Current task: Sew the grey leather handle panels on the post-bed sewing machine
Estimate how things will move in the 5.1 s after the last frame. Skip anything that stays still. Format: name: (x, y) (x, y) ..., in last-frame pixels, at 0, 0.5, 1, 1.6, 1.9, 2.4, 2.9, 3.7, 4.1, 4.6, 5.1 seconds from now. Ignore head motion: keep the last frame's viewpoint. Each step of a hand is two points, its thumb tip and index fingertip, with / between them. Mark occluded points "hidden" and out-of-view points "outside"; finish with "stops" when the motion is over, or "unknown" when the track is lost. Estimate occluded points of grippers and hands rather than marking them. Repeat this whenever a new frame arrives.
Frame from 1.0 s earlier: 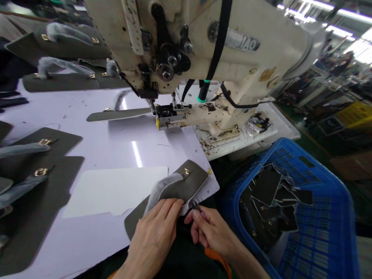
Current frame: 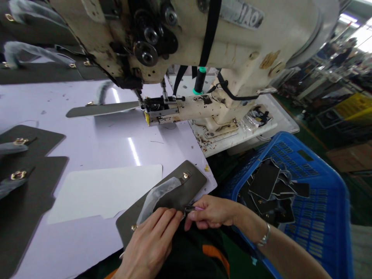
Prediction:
grey leather panel with wrapped handle: (163, 198) (165, 197) (167, 194) (167, 194) (167, 193) (167, 193) (167, 193) (172, 186) (162, 188) (160, 188) (164, 191)
pink thread snips: (194, 208) (191, 208) (191, 203) (190, 201) (191, 201) (192, 202) (192, 202) (193, 200) (189, 195) (193, 206) (184, 224)
left hand: (167, 225)/(181, 214) (169, 226)/(184, 215) (170, 218)/(185, 212) (173, 217)/(185, 213) (174, 216)/(185, 212) (172, 218)/(183, 214) (173, 217)/(184, 214) (158, 209)/(172, 201) (135, 219)/(155, 200) (158, 214)/(161, 213) (157, 218)/(161, 218)
right hand: (187, 218)/(186, 231) (184, 216)/(186, 232) (184, 207)/(191, 219) (187, 206)/(192, 218) (187, 206)/(192, 219) (188, 207)/(193, 219) (188, 207)/(192, 219) (170, 211)/(176, 212) (163, 204)/(169, 203) (185, 205)/(177, 223) (175, 220)/(168, 249)

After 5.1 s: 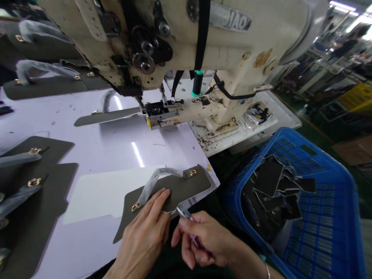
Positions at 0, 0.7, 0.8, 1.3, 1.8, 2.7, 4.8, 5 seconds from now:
grey leather panel with wrapped handle: (169, 191) (169, 190) (169, 190) (169, 189) (171, 189) (172, 188) (165, 193) (161, 195)
pink thread snips: (189, 221) (187, 213) (187, 211) (187, 208) (189, 210) (200, 203) (204, 184) (199, 184)
left hand: (163, 216)/(167, 216) (164, 218)/(174, 206) (163, 219)/(175, 208) (165, 218)/(178, 203) (166, 218)/(178, 211) (163, 218)/(176, 207) unknown
right hand: (180, 217)/(174, 245) (178, 209)/(174, 226) (178, 207)/(177, 224) (179, 203)/(180, 221) (183, 206)/(182, 222) (195, 201)/(195, 216) (180, 204)/(192, 184) (174, 205)/(188, 185)

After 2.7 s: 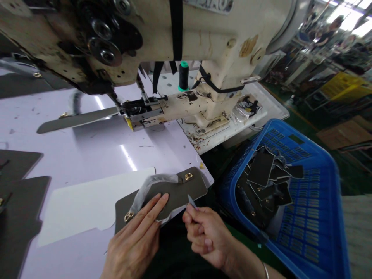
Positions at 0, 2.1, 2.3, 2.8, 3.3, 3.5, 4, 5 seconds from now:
grey leather panel with wrapped handle: (163, 192) (153, 200) (148, 202) (150, 195) (152, 211) (153, 227) (143, 227) (146, 224)
pink thread snips: (193, 205) (196, 185) (191, 185) (183, 181) (187, 177) (184, 182) (189, 219) (170, 212)
right hand: (188, 203)/(188, 219) (171, 209)/(183, 186) (163, 211)/(179, 187) (161, 203)/(171, 181) (156, 212)/(169, 202) (153, 227)/(169, 212) (136, 253)/(152, 236) (157, 215)/(157, 242)

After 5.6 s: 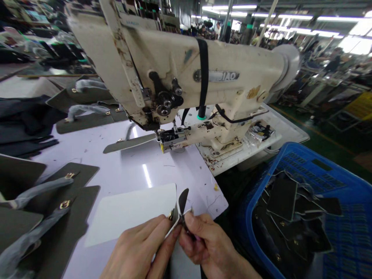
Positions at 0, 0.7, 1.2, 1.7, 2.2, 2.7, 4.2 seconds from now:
grey leather panel with wrapped handle: (174, 229) (170, 237) (160, 193) (169, 192) (172, 196) (173, 194) (170, 199)
pink thread snips: (186, 224) (215, 215) (203, 198) (201, 207) (192, 235) (190, 238) (192, 230)
left hand: (174, 234)/(174, 248) (162, 230)/(159, 247) (147, 225)/(161, 216) (167, 227)/(173, 217) (179, 223)/(184, 230) (179, 224)/(182, 235) (183, 231)/(182, 243)
right hand: (188, 210)/(190, 248) (190, 226)/(210, 237) (187, 198)/(197, 213) (183, 205)/(187, 210) (187, 232)/(186, 254) (183, 237)/(182, 262) (190, 228)/(191, 250)

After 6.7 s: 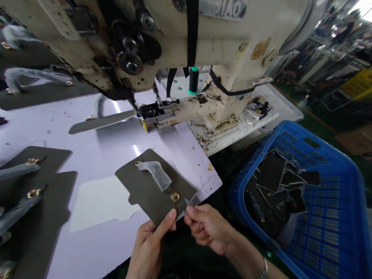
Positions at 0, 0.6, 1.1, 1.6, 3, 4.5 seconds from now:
grey leather panel with wrapped handle: (155, 187) (153, 187) (139, 190) (104, 195) (149, 215) (146, 226)
pink thread snips: (190, 205) (192, 205) (189, 186) (171, 179) (155, 233) (158, 206)
left hand: (175, 212)/(171, 229) (174, 214)/(168, 233) (159, 204)/(171, 222) (108, 215)/(101, 197) (150, 201)/(148, 225) (147, 217)/(151, 236)
right hand: (186, 206)/(190, 222) (189, 207)/(194, 224) (164, 204)/(168, 185) (145, 201)/(139, 189) (134, 232)/(136, 253) (158, 196)/(160, 228)

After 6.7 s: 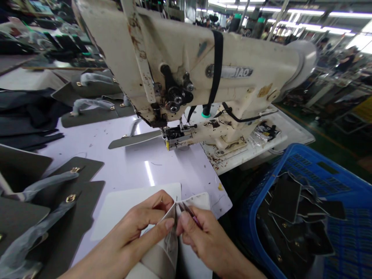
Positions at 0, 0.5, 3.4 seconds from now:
grey leather panel with wrapped handle: (171, 242) (171, 243) (176, 257)
pink thread snips: (191, 215) (190, 214) (213, 230)
left hand: (171, 223)/(173, 241) (172, 223)/(175, 243) (181, 258)/(164, 273)
right hand: (182, 213)/(179, 232) (180, 211)/(178, 237) (185, 237)/(193, 237)

